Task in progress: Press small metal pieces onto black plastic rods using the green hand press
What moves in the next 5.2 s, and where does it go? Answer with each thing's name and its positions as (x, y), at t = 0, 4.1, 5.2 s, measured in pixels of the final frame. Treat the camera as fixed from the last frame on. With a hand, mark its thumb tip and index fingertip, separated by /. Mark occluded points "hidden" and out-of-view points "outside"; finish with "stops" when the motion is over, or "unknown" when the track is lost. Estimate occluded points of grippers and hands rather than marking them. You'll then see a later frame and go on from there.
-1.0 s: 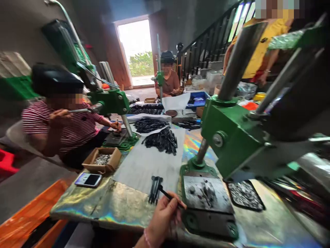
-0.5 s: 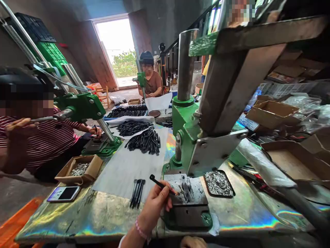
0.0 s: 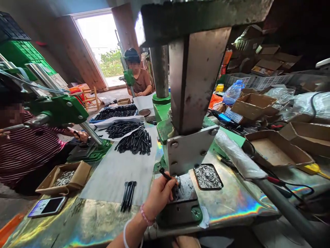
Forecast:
black plastic rod: (169, 178) (179, 172) hidden
hand press lever with red knob: (273, 195) hidden (297, 208)

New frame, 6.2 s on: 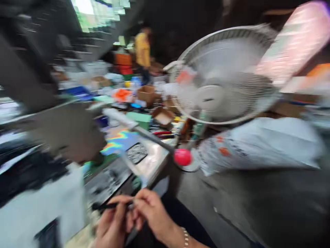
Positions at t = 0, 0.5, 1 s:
black plastic rod: (112, 205) (86, 242) outside
right hand: (134, 198)/(132, 211) (114, 223)/(112, 241) (113, 246)/outside

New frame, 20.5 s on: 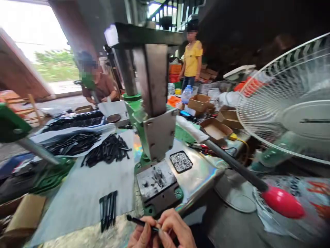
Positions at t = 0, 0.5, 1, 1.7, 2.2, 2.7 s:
black plastic rod: (143, 223) (140, 218) (136, 214) (134, 186) (153, 171) (154, 173)

